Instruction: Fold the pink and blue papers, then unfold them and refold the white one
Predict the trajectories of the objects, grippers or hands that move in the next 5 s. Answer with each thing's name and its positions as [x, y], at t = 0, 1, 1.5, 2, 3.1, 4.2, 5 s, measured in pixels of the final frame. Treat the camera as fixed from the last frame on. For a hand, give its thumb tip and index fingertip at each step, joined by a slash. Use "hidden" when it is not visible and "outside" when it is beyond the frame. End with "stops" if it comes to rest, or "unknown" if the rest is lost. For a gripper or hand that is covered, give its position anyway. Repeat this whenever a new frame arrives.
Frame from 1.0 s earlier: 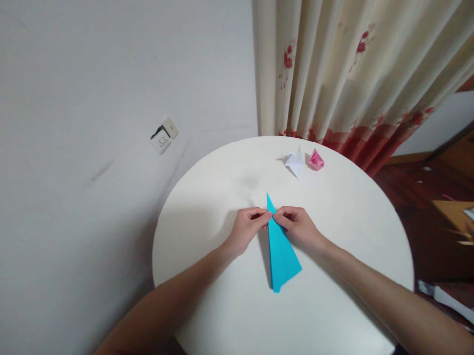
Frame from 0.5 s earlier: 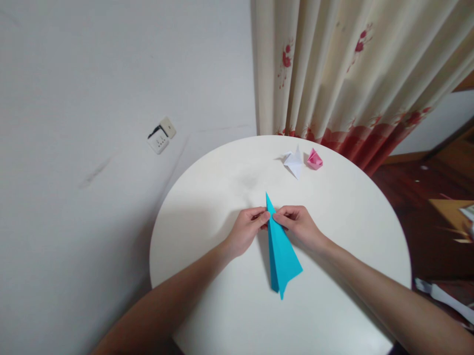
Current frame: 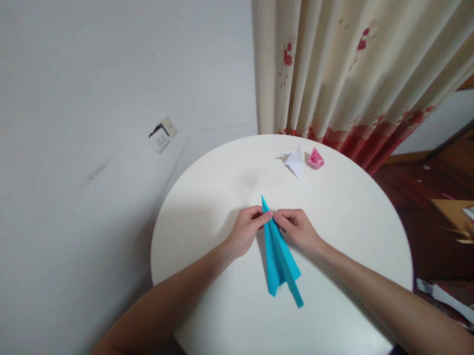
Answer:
blue paper airplane: [279, 254] [276, 259] [279, 261] [269, 247] [272, 249] [267, 241] [272, 221]
left hand: [273, 215]/[273, 218] [270, 213]/[274, 215] [252, 196]/[260, 201] [262, 205]/[264, 210] [275, 216]/[273, 223] [269, 212]/[269, 215] [278, 219]/[282, 215]
right hand: [271, 216]/[274, 231] [268, 227]/[278, 240] [267, 229]/[278, 241] [264, 234]/[270, 244] [266, 229]/[269, 239] [267, 225]/[269, 229] [273, 213]/[272, 215]

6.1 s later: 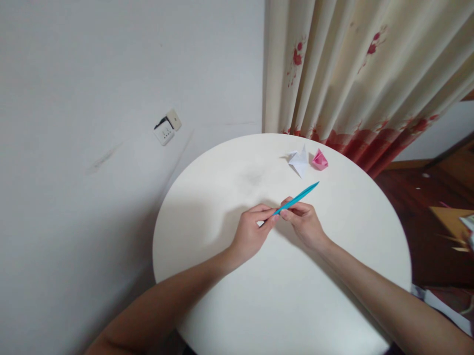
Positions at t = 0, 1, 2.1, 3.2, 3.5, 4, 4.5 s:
blue paper airplane: [290, 204] [283, 274] [299, 274] [298, 273] [298, 271] [290, 254] [285, 239]
left hand: [279, 216]/[287, 213] [272, 207]/[277, 209] [270, 222]/[277, 225] [246, 193]/[259, 200] [270, 218]/[271, 225] [270, 205]/[271, 210] [273, 208]/[273, 209]
right hand: [280, 213]/[280, 213] [278, 238]/[274, 249] [280, 237]/[283, 253] [278, 244]/[285, 257] [277, 238]/[282, 250] [271, 225]/[271, 239] [273, 223]/[271, 236]

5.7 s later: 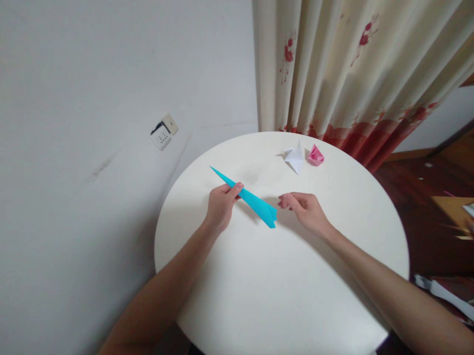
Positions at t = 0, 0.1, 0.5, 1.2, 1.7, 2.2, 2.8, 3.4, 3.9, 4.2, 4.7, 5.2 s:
blue paper airplane: [252, 201] [258, 205] [264, 209] [261, 216] [264, 213] [268, 219] [239, 191] [271, 222] [242, 197] [267, 218] [268, 232] [288, 218]
left hand: [242, 184]/[242, 189] [251, 190]/[250, 195] [272, 209]/[272, 211] [235, 181]/[237, 184] [237, 182]/[244, 184] [270, 206]/[271, 208] [231, 177]/[232, 180] [270, 207]/[271, 215] [238, 183]/[241, 187] [268, 205]/[270, 210] [232, 179]/[235, 182] [255, 204]/[262, 193]
right hand: [284, 198]/[279, 209] [274, 207]/[271, 212] [270, 213]/[278, 227] [266, 219]/[273, 233] [269, 215]/[274, 228] [268, 213]/[272, 225] [278, 201]/[277, 212] [264, 218]/[266, 226] [267, 218]/[269, 227] [267, 213]/[269, 223] [263, 226]/[270, 235] [280, 211]/[284, 221]

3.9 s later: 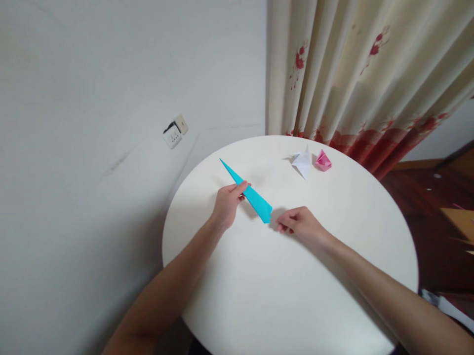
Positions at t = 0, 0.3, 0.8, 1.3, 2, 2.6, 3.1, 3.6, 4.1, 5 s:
blue paper airplane: [252, 197] [276, 219] [276, 233] [297, 220] [285, 193] [293, 198] stops
left hand: [249, 183]/[251, 187] [278, 207]/[279, 211] [243, 179]/[245, 182] [265, 205]/[271, 194] [276, 215]/[278, 204] [290, 228]/[295, 219] [285, 218]/[294, 210] [286, 222]/[294, 215] [273, 205]/[281, 200] [263, 202]/[271, 197]
right hand: [275, 219]/[277, 228] [276, 214]/[277, 224] [272, 226]/[278, 236] [289, 213]/[292, 223] [320, 186]/[314, 192] [291, 204]/[294, 210] [296, 204]/[297, 210] [299, 206]/[299, 211] [307, 199]/[306, 203] [295, 212]/[294, 215]

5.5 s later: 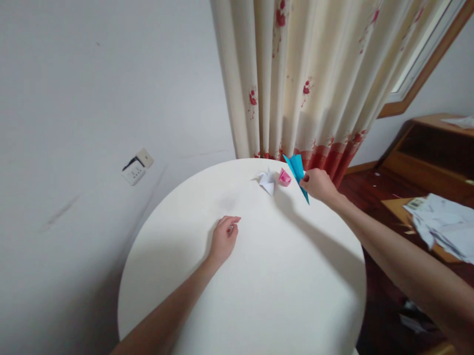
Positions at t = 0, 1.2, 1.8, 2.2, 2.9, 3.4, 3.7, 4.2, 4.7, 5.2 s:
white origami crane: [267, 182] [267, 182] [267, 182] [267, 182] [268, 184] [250, 189] [244, 222] [245, 226] [244, 222] [245, 222]
left hand: [235, 225]/[242, 221] [236, 222]/[236, 208] [245, 237]/[243, 218] unknown
right hand: [304, 183]/[303, 186] [306, 159]/[301, 157] [254, 233]/[251, 215] [252, 235]/[250, 219] [274, 174]/[272, 167] [259, 185]/[259, 188] [251, 212]/[254, 214] [247, 222]/[255, 227] [248, 223]/[253, 228] [251, 215]/[250, 227]

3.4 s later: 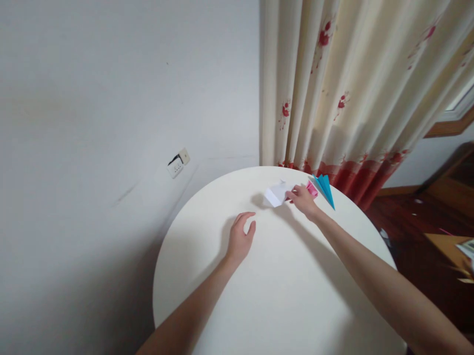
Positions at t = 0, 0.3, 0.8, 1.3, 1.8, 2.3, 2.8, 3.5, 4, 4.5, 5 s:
white origami crane: [276, 195] [269, 226] [270, 231] [269, 227] [270, 226] [271, 227] [268, 226] [264, 220] [272, 223] [272, 228] [268, 243]
left hand: [253, 222]/[256, 216] [260, 224]/[256, 213] [273, 232]/[271, 230] [264, 227]/[262, 221] [267, 232]/[266, 226] [271, 232]/[269, 233] [260, 228]/[262, 223] [261, 232]/[263, 217] [266, 233]/[271, 222] [264, 229]/[265, 224] [266, 233]/[269, 226]
right hand: [287, 193]/[287, 195] [280, 218]/[282, 220] [276, 226]/[282, 233] [276, 228]/[279, 234] [281, 220]/[277, 231] [277, 225]/[271, 226] [278, 226]/[280, 212] [273, 234]/[281, 208] [279, 230]/[278, 217] [278, 228]/[279, 225] [272, 240]/[268, 241]

